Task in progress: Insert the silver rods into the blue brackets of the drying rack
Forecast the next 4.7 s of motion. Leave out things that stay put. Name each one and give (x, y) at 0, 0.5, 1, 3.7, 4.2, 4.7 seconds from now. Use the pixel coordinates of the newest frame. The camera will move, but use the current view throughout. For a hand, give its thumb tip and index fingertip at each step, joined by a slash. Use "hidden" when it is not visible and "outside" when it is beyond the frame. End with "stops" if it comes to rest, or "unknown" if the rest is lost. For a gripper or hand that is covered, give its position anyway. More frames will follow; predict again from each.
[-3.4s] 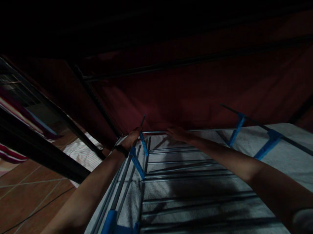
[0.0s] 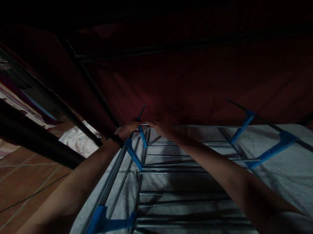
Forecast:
grey rack side frame with blue brackets: (116, 168) (117, 168) (106, 172) (122, 175) stops
silver rod: (191, 125) (191, 126) (190, 127) (203, 138) stops
silver rod: hidden hidden hidden (195, 192) (196, 189) (206, 193)
left hand: (147, 123)/(144, 122) (147, 123)/(145, 123) (139, 123)/(138, 124) (120, 153)/(117, 147) unknown
right hand: (154, 127)/(145, 123) (146, 127)/(145, 126) (145, 129)/(140, 127) (189, 182)/(181, 178) (187, 179)/(184, 177) (208, 197)/(199, 192)

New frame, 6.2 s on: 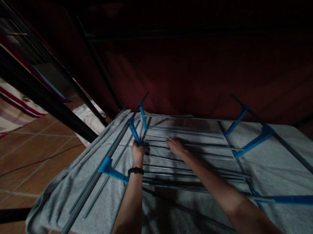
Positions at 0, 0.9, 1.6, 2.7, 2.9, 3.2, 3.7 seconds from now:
grey rack side frame with blue brackets: (120, 140) (120, 140) (121, 140) (121, 138) (128, 136) stops
grey rack side frame with blue brackets: (291, 150) (291, 150) (291, 150) (291, 150) (291, 150) (291, 150) (297, 153)
silver rod: (188, 144) (188, 145) (189, 145) (185, 147) (185, 146) (187, 144) (180, 142)
left hand: (141, 145)/(140, 140) (140, 145)/(141, 145) (141, 147)/(141, 144) (144, 149)/(137, 143) (154, 151)/(149, 141) (186, 140)/(189, 131) (231, 147)/(235, 144)
right hand: (171, 145)/(167, 145) (167, 145)/(165, 146) (166, 145)/(165, 147) (168, 144)/(166, 143) (174, 145)/(167, 140) (219, 157)/(214, 151) (241, 154)/(238, 150)

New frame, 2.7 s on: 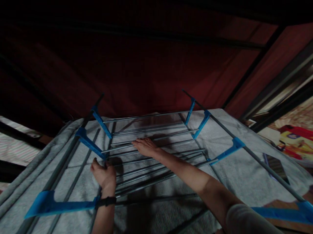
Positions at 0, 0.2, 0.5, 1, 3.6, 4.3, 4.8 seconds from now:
grey rack side frame with blue brackets: (65, 159) (92, 141) stops
silver rod: (152, 145) (151, 143) (152, 141) (149, 141) (143, 144) (141, 146) (141, 146)
left hand: (108, 162)/(97, 157) (119, 159)/(110, 150) (150, 137)/(151, 128) (188, 133)/(190, 130) (179, 142)/(182, 141) stops
right hand: (136, 147)/(134, 147) (141, 146)/(134, 143) (181, 144)/(177, 141) (196, 136)/(195, 134) (196, 143)/(193, 142) stops

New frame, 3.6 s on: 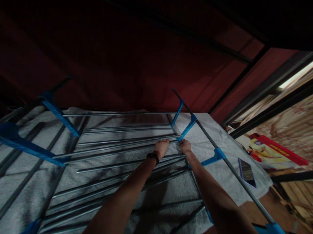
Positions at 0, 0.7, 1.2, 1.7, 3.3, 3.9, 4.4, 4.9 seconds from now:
silver rod: (125, 146) (122, 147) (121, 147) (120, 147) hidden (135, 143) (130, 145) (124, 146)
right hand: (182, 146)/(179, 145) (182, 146)/(179, 144) (182, 145)/(180, 144) (182, 145)/(179, 144) (155, 145)/(150, 141) (160, 149)/(158, 150) (161, 156)/(157, 156) (167, 173)/(162, 168)

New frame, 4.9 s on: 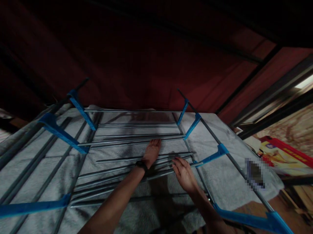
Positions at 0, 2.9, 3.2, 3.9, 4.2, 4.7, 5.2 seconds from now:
silver rod: (135, 140) (143, 143) stops
bundle of silver rods: (137, 177) (137, 177) (137, 177) (147, 182) (150, 185) (151, 184) (149, 175)
left hand: (156, 147)/(161, 141) (130, 226)/(137, 208) (131, 225)/(136, 208) (128, 226)/(136, 215) (128, 207)/(137, 194) (136, 198)/(146, 172) (137, 180)/(150, 160)

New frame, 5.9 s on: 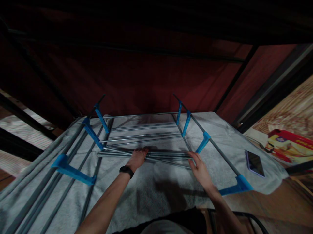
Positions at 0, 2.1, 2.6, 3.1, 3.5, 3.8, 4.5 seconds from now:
bundle of silver rods: (146, 155) hidden (78, 160) stops
right hand: (190, 160)/(186, 154) (178, 178)/(175, 174) (176, 175)/(173, 171) (180, 157)/(177, 152) (177, 141)/(174, 137) (176, 129)/(175, 125) (178, 116)/(181, 112)

